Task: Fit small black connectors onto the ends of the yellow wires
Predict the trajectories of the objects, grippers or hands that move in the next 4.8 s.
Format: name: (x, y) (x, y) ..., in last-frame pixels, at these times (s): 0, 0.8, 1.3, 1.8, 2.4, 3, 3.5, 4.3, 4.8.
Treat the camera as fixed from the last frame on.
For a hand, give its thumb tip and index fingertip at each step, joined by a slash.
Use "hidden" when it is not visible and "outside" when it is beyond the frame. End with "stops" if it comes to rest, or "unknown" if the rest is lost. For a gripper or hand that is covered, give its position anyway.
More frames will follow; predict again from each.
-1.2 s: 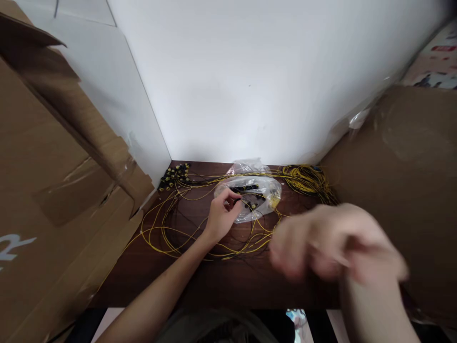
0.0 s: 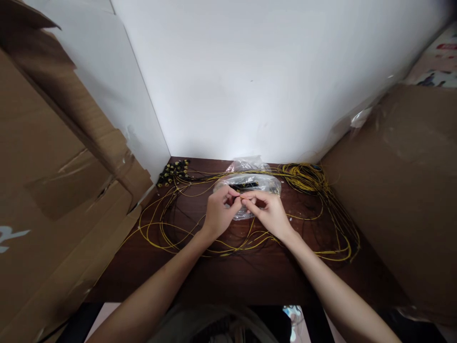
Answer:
small black connector: (233, 199) (242, 195) (243, 197) (242, 196) (242, 196) (244, 199) (243, 193) stops
left hand: (240, 199)/(239, 200) (243, 199)/(245, 193) (243, 200)/(247, 196) (243, 198)/(246, 195) (242, 199)/(245, 195) (244, 201)/(249, 198) (241, 197)/(244, 192) stops
right hand: (244, 201)/(240, 199) (249, 195)/(247, 197) (249, 200)/(248, 203) (248, 195)/(248, 201) (246, 197)/(245, 199) (247, 202)/(250, 206) (248, 199)/(248, 202) stops

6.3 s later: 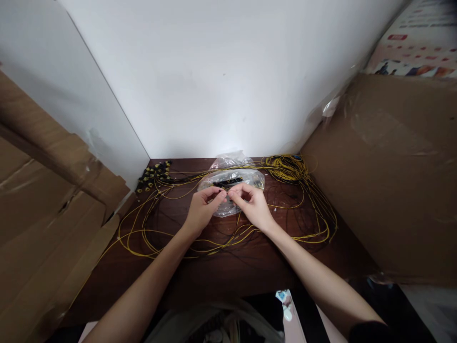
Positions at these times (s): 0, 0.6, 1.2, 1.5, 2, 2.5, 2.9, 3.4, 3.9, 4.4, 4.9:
right hand: (230, 193)/(229, 197) (231, 194)/(229, 198) (229, 195)/(228, 198) (228, 200)/(231, 204) (229, 202)/(230, 204) (228, 200)/(230, 203) (231, 193)/(228, 203) (229, 195)/(231, 201) (232, 195)/(233, 200) (230, 205)/(233, 207) (231, 200)/(229, 202)

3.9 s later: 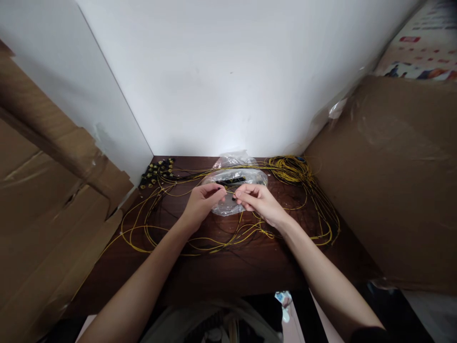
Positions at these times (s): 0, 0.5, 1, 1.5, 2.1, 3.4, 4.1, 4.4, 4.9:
small black connector: hidden hidden hidden hidden hidden hidden hidden (241, 184) (231, 188)
left hand: (227, 191)/(227, 196) (229, 194)/(229, 198) (227, 191)/(228, 196) (230, 196)/(230, 199) (229, 197)/(230, 201) (228, 201)/(235, 197) (229, 199)/(235, 197) (228, 198)/(234, 195) (229, 193)/(226, 189)
right hand: (235, 194)/(236, 199) (233, 204)/(237, 205) (234, 199)/(232, 201) (234, 198)/(236, 202) (232, 200)/(233, 203) (237, 192)/(235, 192) (239, 190)/(239, 193) (244, 183)/(244, 187) (237, 191)/(236, 190)

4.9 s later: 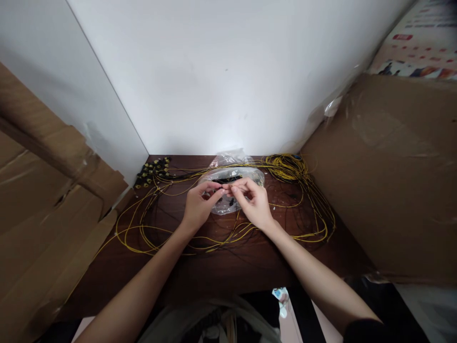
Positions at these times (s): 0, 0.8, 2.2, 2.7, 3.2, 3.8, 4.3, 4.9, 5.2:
left hand: (225, 192)/(223, 188) (223, 193)/(224, 186) (226, 194)/(228, 190) (227, 196)/(229, 190) (225, 195)/(227, 189) (227, 196)/(230, 191) (225, 198)/(232, 194) (224, 194)/(227, 189) (226, 196)/(231, 192)
right hand: (233, 189)/(232, 189) (231, 192)/(229, 196) (229, 192)/(232, 185) (228, 195)/(232, 192) (229, 193)/(229, 191) (230, 196)/(236, 190) (229, 195)/(236, 192) (227, 191)/(229, 196) (230, 195)/(233, 199)

